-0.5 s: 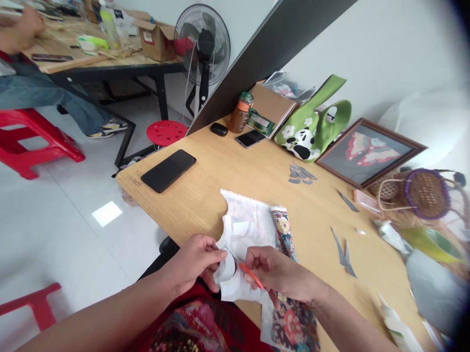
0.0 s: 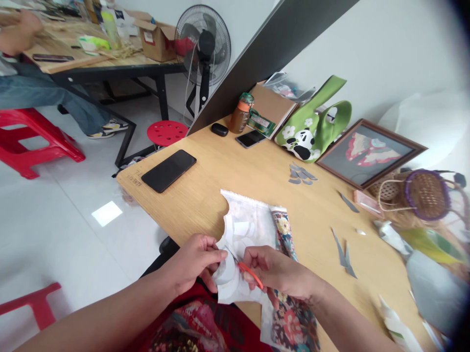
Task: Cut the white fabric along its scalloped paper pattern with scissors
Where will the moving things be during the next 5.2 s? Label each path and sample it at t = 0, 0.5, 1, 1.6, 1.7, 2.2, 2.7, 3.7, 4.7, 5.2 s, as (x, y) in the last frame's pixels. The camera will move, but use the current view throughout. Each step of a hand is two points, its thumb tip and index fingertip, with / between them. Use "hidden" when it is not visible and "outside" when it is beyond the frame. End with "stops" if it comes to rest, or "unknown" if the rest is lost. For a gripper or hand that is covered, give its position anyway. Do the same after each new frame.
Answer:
orange-handled scissors: (245, 267) (244, 267) (245, 266) (244, 266) (244, 266) (243, 264) (244, 265) (242, 261) (240, 258) (239, 257)
white and floral fabric sheet with paper patterns: (257, 243) (256, 243) (257, 242) (256, 241) (256, 241) (257, 240) (256, 239) (255, 236) stops
right hand: (240, 279)/(249, 274) (240, 278)/(249, 275) (240, 277)/(250, 275) (240, 276)/(249, 272) (240, 276)/(249, 273) (240, 276)/(248, 271) (240, 274)/(249, 270) (240, 272)/(247, 267) (235, 266)/(244, 264) (234, 265)/(244, 263)

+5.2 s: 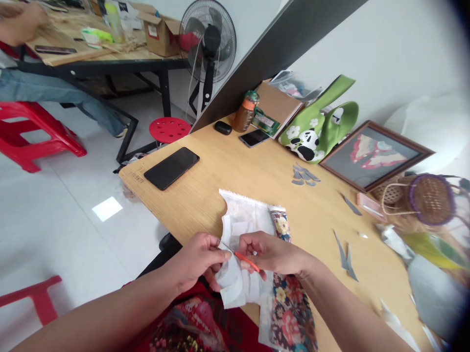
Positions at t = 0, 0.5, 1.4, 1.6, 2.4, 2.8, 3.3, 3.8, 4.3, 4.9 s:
orange-handled scissors: (242, 257) (241, 254) (278, 251) (283, 242) (293, 239) (252, 278) (275, 302) (279, 307) (296, 300) (291, 313)
white and floral fabric sheet with paper patterns: (256, 235) (255, 234) (260, 254) (265, 247) (275, 215) stops
small curved white fabric piece: hidden hidden (212, 260) (213, 259) (228, 260) (237, 286) (240, 298) (251, 309) (258, 280) (252, 264)
left hand: (237, 255)/(234, 263) (237, 256)/(232, 261) (218, 251)/(214, 258) (219, 249)/(214, 256) (237, 258)/(230, 251) (245, 281)/(243, 252) (245, 301)/(248, 268) (253, 309)/(254, 273) (273, 291)/(253, 256) (266, 279)/(254, 254)
right hand: (237, 266)/(246, 264) (239, 263)/(249, 259) (281, 258)/(279, 249) (285, 249)/(284, 240) (288, 244)/(283, 237) (251, 285)/(246, 273) (269, 307)/(262, 296) (276, 311)/(266, 304) (293, 304)/(282, 291) (288, 318)/(276, 307)

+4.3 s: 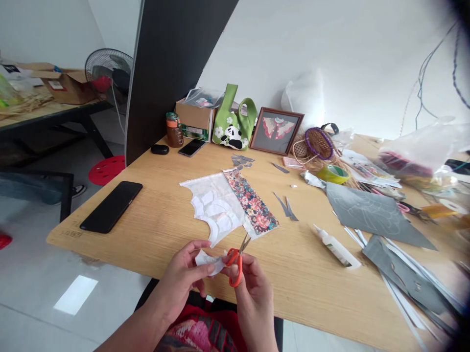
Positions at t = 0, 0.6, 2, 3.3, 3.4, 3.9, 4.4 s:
orange-handled scissors: (238, 259) (240, 272) (223, 289) (221, 294) stops
small curved white fabric piece: (210, 262) (205, 253) (205, 259) (202, 262) stops
right hand: (233, 264)/(229, 260) (235, 277)/(233, 276) (217, 291)/(221, 302) (216, 296)/(219, 306) (216, 297)/(219, 306) stops

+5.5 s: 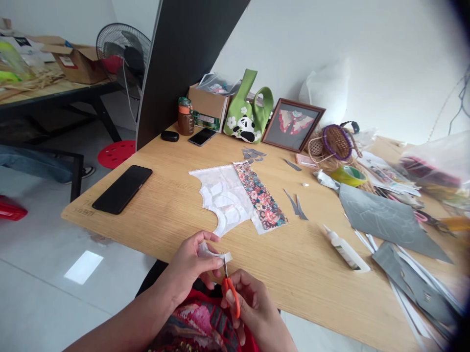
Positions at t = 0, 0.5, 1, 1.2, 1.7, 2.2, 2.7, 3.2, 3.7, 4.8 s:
orange-handled scissors: (228, 286) (228, 285) (229, 287) (229, 287) (229, 289) (229, 288) (230, 289) (230, 288) (229, 286) (243, 229)
small curved white fabric piece: (212, 253) (212, 253) (212, 255) (212, 255) (212, 256) (212, 255) (212, 256) (212, 256) (212, 255) (229, 211)
left hand: (224, 260)/(218, 241) (223, 260)/(218, 242) (223, 262)/(218, 243) (223, 263)/(218, 244) (223, 263)/(218, 244) (223, 263)/(218, 243) (224, 264)/(219, 244) (223, 263)/(218, 244) (223, 260)/(219, 243) (243, 211)/(235, 201)
right hand: (225, 288)/(225, 296) (224, 285)/(226, 296) (225, 288)/(226, 297) (225, 289)/(226, 298) (225, 290)/(227, 299) (225, 290)/(228, 300) (227, 291)/(228, 300) (224, 289)/(230, 300) (224, 288)/(230, 299) (241, 230)/(239, 234)

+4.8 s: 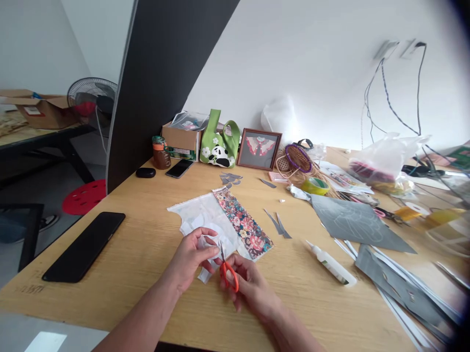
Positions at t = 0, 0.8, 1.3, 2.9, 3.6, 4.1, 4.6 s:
orange-handled scissors: (227, 269) (225, 270) (224, 270) (308, 284) (256, 296) (217, 304) (198, 307)
white and floral fabric sheet with paper patterns: (222, 223) (222, 223) (222, 223) (222, 223) (222, 228) (220, 231) (217, 233)
small curved white fabric piece: (209, 250) (208, 253) (207, 254) (278, 318) (280, 311) (282, 306) (282, 306)
left hand: (223, 249)/(215, 236) (220, 247)/(212, 237) (219, 247)/(212, 237) (279, 315)/(277, 272) (208, 301)/(213, 276) (196, 281)/(202, 257) (190, 283)/(199, 261)
right hand: (224, 272)/(225, 275) (220, 273)/(224, 277) (219, 272)/(224, 277) (307, 287)/(296, 287) unknown

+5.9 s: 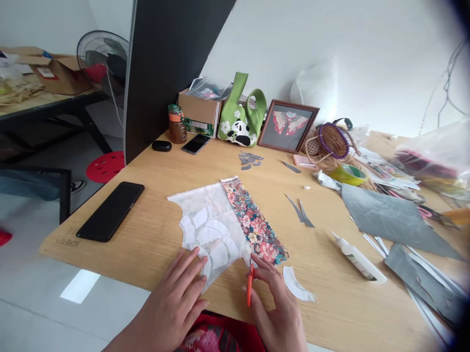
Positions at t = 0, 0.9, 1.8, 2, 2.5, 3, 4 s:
orange-handled scissors: (250, 280) (248, 287) (249, 291) (253, 307) outside outside (227, 346)
white and floral fabric sheet with paper patterns: (226, 225) (227, 233) (228, 233) (228, 236) (228, 236) (229, 238) (227, 240)
left hand: (200, 294)/(208, 283) (184, 294)/(186, 326) (181, 291)/(184, 303) (182, 299)/(182, 313) (192, 290)/(192, 314) (190, 295)/(190, 315) (202, 305)/(194, 329)
right hand: (252, 287)/(250, 277) (248, 295)/(247, 283) (251, 298)/(249, 290) (253, 313)/(251, 302) outside outside outside

